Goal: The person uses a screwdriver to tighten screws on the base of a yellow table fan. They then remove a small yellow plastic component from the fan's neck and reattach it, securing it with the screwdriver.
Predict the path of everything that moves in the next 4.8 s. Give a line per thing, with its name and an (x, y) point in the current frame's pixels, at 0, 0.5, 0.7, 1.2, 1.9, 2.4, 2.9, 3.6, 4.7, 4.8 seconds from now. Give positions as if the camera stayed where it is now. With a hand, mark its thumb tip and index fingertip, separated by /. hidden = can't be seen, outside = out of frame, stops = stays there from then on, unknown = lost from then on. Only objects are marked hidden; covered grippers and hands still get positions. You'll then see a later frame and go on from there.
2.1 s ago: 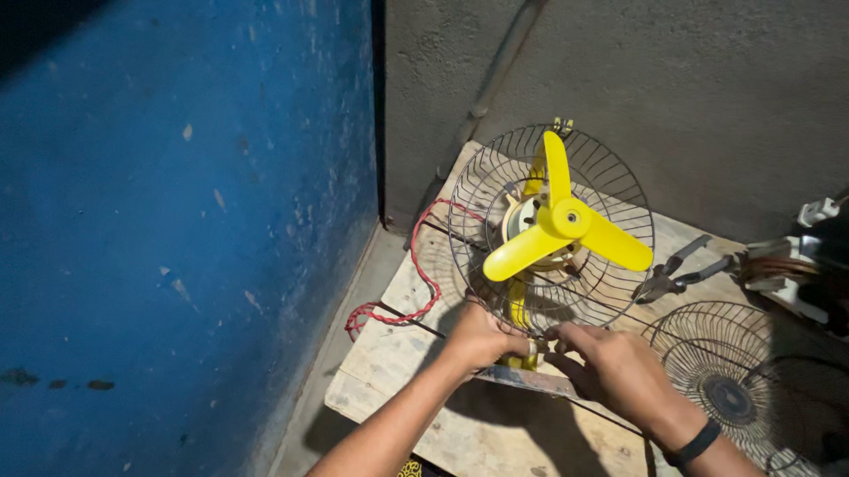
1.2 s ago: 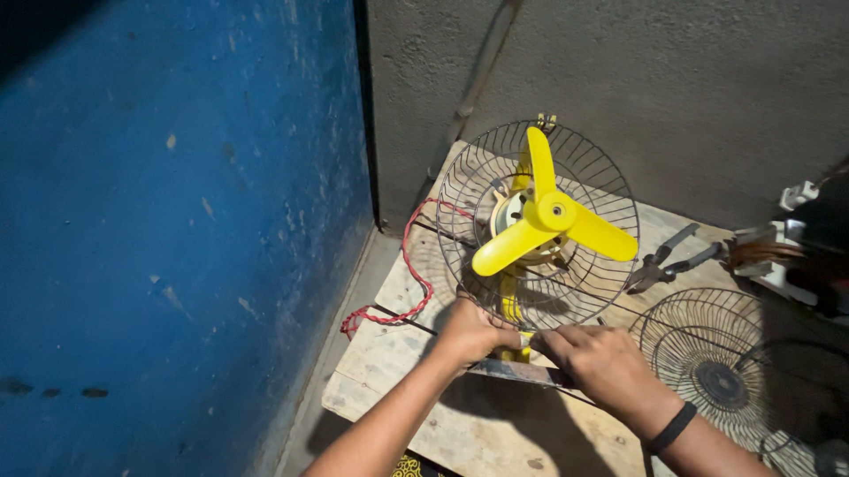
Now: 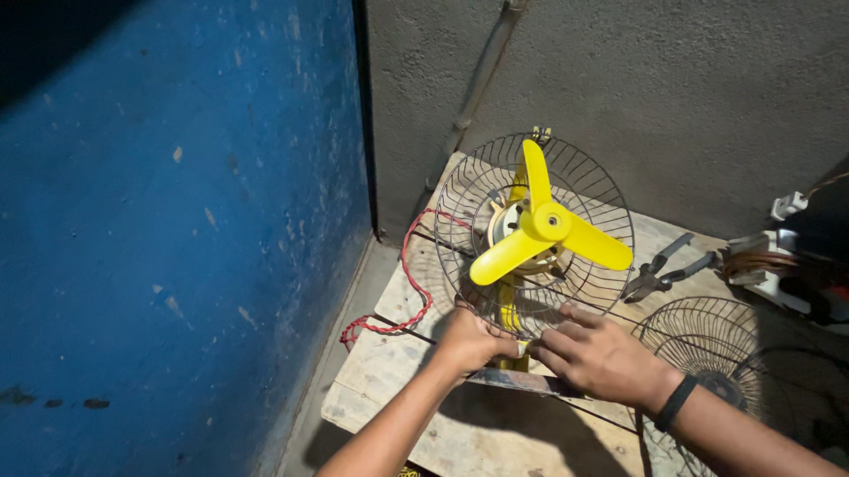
left hand: (518, 350)/(517, 320) (518, 352)/(517, 321) (518, 353)/(514, 327) (518, 353)/(516, 312) (516, 351)/(513, 314) (517, 351)/(516, 316) (517, 351)/(514, 318) (523, 351)/(517, 321) (515, 351)/(507, 307) (516, 351)/(507, 304)
right hand: (560, 362)/(539, 344) (560, 360)/(536, 343) (550, 363)/(544, 350) (561, 351)/(540, 344) (553, 347)/(535, 345) (553, 355)/(532, 348) (555, 357)/(530, 339) (579, 337)/(582, 333) (564, 341)/(567, 336) (592, 337)/(598, 334)

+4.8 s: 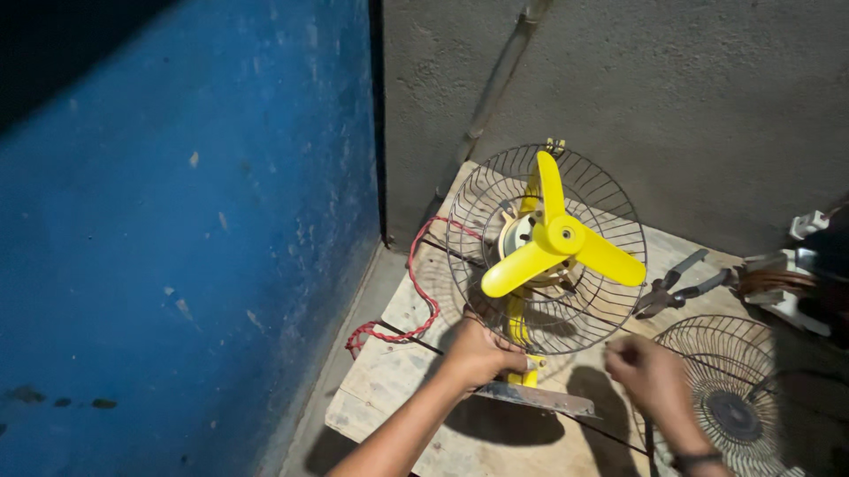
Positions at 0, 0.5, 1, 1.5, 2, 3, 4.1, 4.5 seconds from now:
left hand: (527, 364)/(519, 315) (531, 359)/(533, 326) (533, 359)/(525, 336) (531, 356)/(521, 319) (524, 360)/(526, 326) (520, 361)/(524, 343) (511, 358)/(520, 343) (518, 361)/(511, 337)
right hand: (605, 353)/(611, 349) (552, 366)/(543, 346) (545, 373)/(535, 336) (552, 360)/(527, 341) (557, 364)/(534, 341) (554, 360)/(514, 347) (545, 364)/(509, 347) (544, 363)/(514, 340)

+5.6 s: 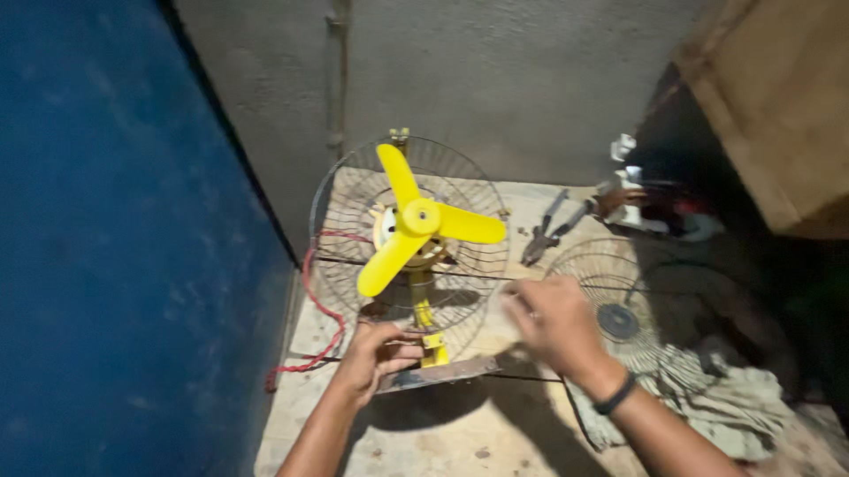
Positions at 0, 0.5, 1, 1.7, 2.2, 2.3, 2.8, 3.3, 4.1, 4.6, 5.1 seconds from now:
blue-handled screwdriver: hidden (549, 332) (522, 312) (544, 322) (524, 351) (515, 342) (506, 338) (501, 336) (478, 318) (479, 322) (471, 323)
left hand: (395, 323)/(402, 321) (399, 314)/(413, 325) (392, 319)/(393, 315) (402, 317)/(410, 318) (411, 314)/(406, 301) (413, 313)/(408, 300) (418, 311)/(406, 294) (418, 311)/(405, 292) (418, 306)/(406, 294) stops
right hand: (510, 308)/(514, 297) (630, 316)/(626, 311) (518, 335)/(524, 331) (540, 298)/(541, 303) (569, 367)/(539, 326) (551, 366)/(528, 329) (554, 357)/(514, 332) (557, 342)/(510, 326) (512, 303)/(499, 295) (496, 305)/(499, 297) (485, 332)/(480, 296)

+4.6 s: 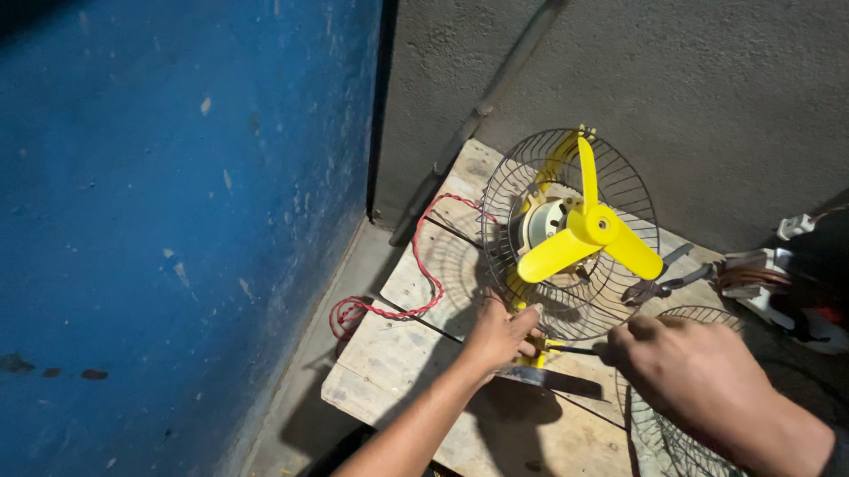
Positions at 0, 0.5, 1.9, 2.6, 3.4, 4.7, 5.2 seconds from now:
right hand: (636, 345)/(634, 336) (623, 368)/(621, 328) (641, 379)/(616, 331) (620, 383)/(613, 337) (634, 361)/(622, 342) (638, 363)/(612, 333) (636, 371)/(613, 336)

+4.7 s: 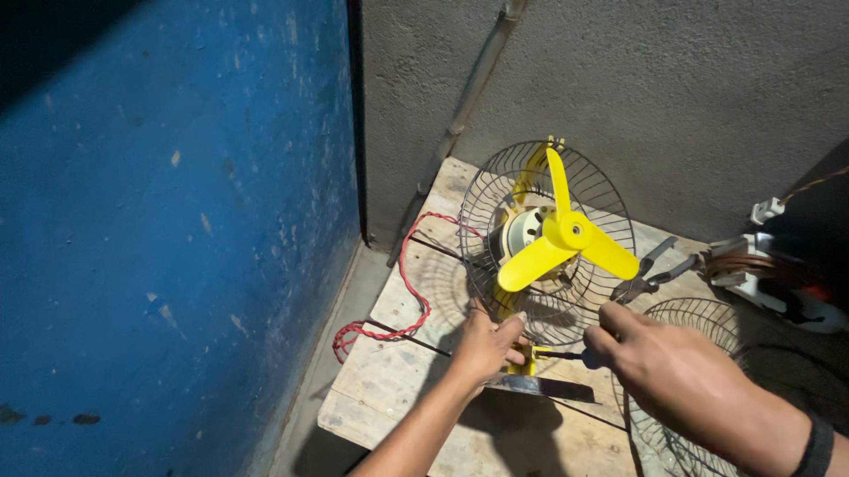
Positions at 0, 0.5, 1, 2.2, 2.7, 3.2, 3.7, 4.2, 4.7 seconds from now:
blue-handled screwdriver: (588, 356) (588, 354) (594, 354) (576, 351) (583, 342) (576, 346) (603, 349) (615, 345) (599, 349)
right hand: (618, 351)/(592, 325) (618, 359)/(595, 328) (633, 350)/(598, 319) (618, 378)/(583, 363) (640, 355)/(593, 339) (625, 379)/(600, 362) (618, 341)/(631, 364) (643, 357)/(615, 327) (644, 354)/(598, 335)

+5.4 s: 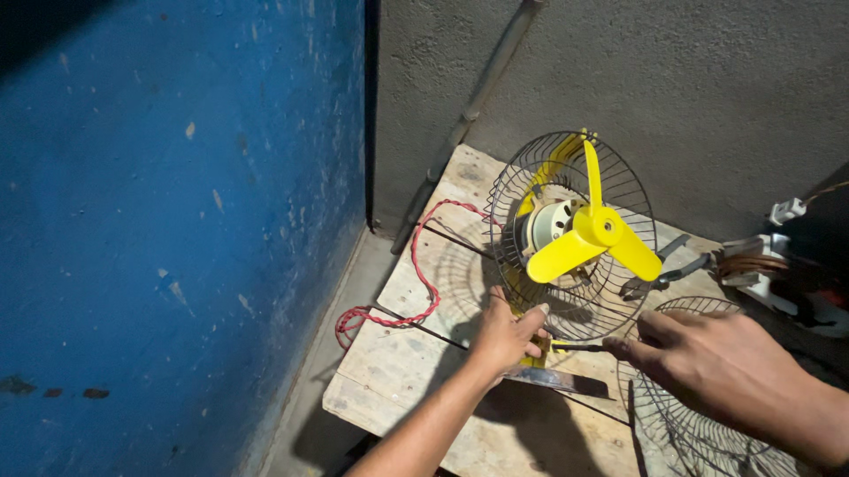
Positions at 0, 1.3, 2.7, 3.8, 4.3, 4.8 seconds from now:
blue-handled screwdriver: (608, 348) (624, 368) (632, 364) (627, 361) (619, 356) (627, 356)
right hand: (659, 358)/(620, 336) (642, 360)/(639, 382) (685, 379)/(639, 345) (681, 370)/(630, 343) (649, 351)/(645, 343) (678, 345)/(645, 323)

